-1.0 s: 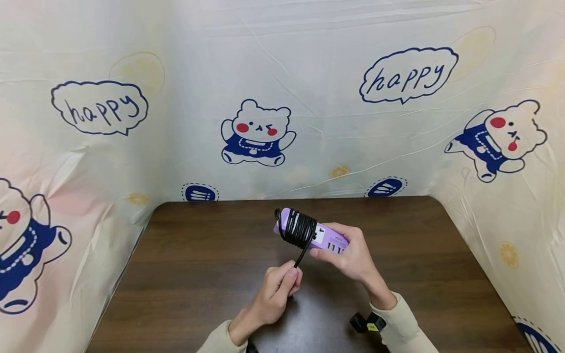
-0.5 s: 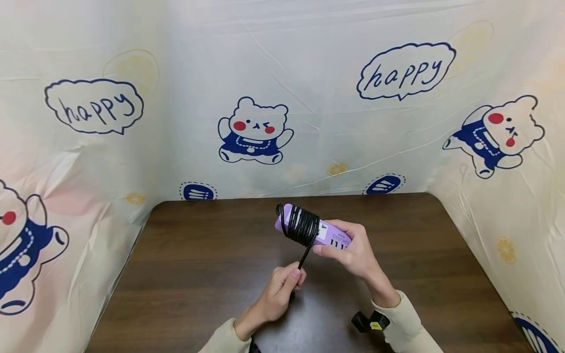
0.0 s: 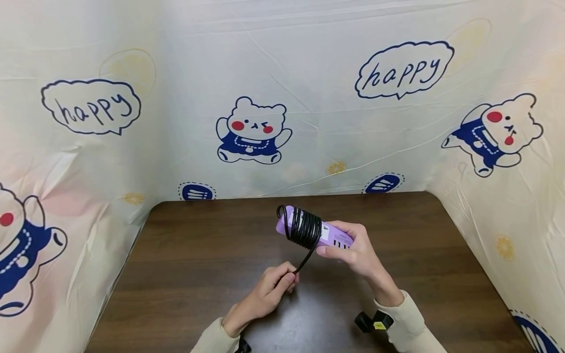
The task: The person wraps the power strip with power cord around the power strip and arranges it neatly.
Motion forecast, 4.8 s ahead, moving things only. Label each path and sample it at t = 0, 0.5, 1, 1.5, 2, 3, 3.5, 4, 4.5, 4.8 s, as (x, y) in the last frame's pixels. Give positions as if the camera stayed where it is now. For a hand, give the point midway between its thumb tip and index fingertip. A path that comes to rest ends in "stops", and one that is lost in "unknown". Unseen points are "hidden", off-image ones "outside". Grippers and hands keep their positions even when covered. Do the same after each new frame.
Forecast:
purple power strip with black cord: (314, 231) (311, 241) (304, 254) (291, 275) (292, 271) (295, 252) (299, 243) (301, 246) (299, 255) (300, 256)
left hand: (287, 280) (285, 279) (270, 256) (273, 250) (276, 242) (291, 247) (295, 252) (298, 266) (296, 276) (298, 279)
right hand: (312, 240) (309, 250) (301, 262) (289, 282) (292, 279) (292, 262) (297, 253) (299, 254) (298, 265) (298, 264)

